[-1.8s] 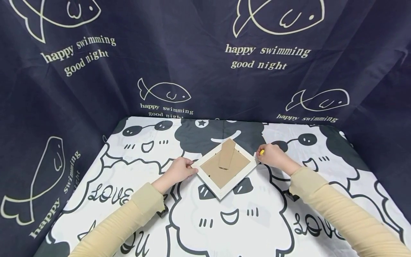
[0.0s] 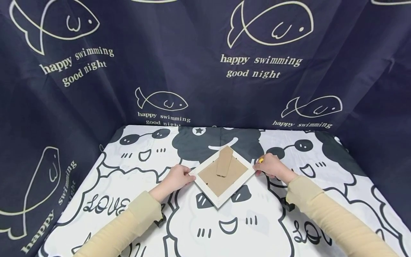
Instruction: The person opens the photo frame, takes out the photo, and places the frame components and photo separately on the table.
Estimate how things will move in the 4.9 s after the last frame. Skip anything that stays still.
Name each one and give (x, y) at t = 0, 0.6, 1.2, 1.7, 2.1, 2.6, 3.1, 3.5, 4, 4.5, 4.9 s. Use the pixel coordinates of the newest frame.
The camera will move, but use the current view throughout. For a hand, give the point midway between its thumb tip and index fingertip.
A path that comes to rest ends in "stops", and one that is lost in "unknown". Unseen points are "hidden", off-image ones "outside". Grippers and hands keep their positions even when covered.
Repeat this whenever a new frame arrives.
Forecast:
yellow and black screwdriver: (261, 161) (263, 162) (263, 166) (264, 171) (264, 174) (264, 177) (265, 181) (264, 181) (264, 180) (264, 168) (260, 157)
left hand: (198, 177) (197, 175) (198, 170) (199, 164) (199, 163) (201, 160) (203, 158) (204, 158) (202, 156) (198, 166) (198, 177)
right hand: (260, 169) (260, 172) (261, 176) (262, 179) (261, 183) (261, 187) (261, 190) (261, 191) (261, 189) (261, 177) (257, 166)

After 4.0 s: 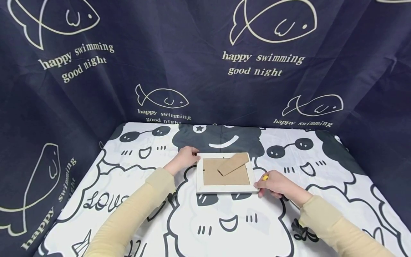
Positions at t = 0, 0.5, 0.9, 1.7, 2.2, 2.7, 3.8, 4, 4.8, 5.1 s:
yellow and black screwdriver: (265, 178) (265, 167) (261, 156) (256, 151) (255, 151) (255, 150) (258, 152) (259, 153) (264, 158) (266, 161)
left hand: (203, 154) (199, 164) (198, 175) (202, 185) (202, 185) (204, 189) (203, 181) (202, 180) (201, 178) (201, 177)
right hand: (261, 188) (262, 176) (258, 165) (253, 158) (252, 158) (252, 157) (255, 159) (256, 160) (261, 166) (263, 168)

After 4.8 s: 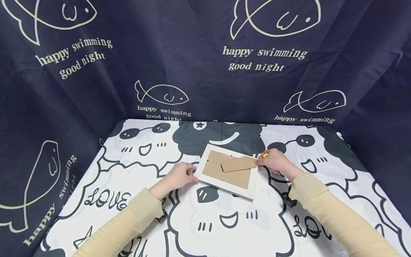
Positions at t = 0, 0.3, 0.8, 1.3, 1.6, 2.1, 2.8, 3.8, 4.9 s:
yellow and black screwdriver: (265, 156) (267, 158) (268, 160) (269, 163) (269, 166) (270, 169) (271, 172) (271, 176) (285, 153)
left hand: (201, 176) (201, 174) (200, 172) (199, 170) (198, 169) (199, 165) (200, 161) (205, 160) (207, 162)
right hand: (262, 164) (264, 165) (264, 168) (264, 171) (264, 173) (265, 176) (265, 181) (266, 185) (278, 160)

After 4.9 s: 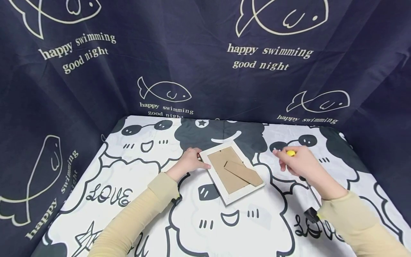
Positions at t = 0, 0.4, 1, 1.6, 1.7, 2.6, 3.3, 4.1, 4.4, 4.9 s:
yellow and black screwdriver: (288, 153) (305, 150) (271, 159) (249, 165) (248, 164) (244, 167) (244, 166) (237, 133) (240, 139) (243, 166)
right hand: (282, 159) (307, 145) (294, 166) (264, 170) (263, 169) (257, 177) (257, 174) (249, 120) (255, 133) (257, 174)

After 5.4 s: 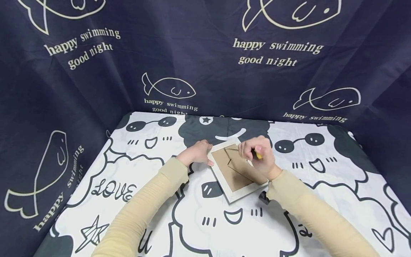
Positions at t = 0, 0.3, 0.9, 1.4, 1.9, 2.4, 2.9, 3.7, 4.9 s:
yellow and black screwdriver: (245, 151) (241, 137) (232, 117) (225, 112) (228, 109) (238, 117) (255, 123) (272, 124) (267, 164)
left hand: (217, 155) (217, 155) (217, 154) (216, 154) (216, 154) (216, 154) (217, 155) (213, 156) (219, 176)
right hand: (258, 153) (254, 128) (238, 97) (227, 88) (230, 86) (247, 94) (265, 102) (269, 126) (264, 168)

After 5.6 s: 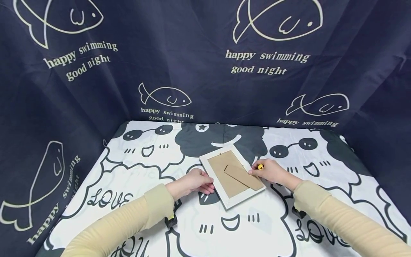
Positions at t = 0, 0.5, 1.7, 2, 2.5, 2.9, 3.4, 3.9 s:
yellow and black screwdriver: (260, 167) (259, 167) (259, 171) (258, 172) (257, 175) (254, 176) (251, 178) (251, 177)
left hand: (216, 182) (216, 183) (214, 180) (214, 180) (212, 177) (209, 175) stops
right hand: (255, 172) (255, 172) (256, 178) (256, 179) (254, 181) (251, 183) (248, 186) (247, 186)

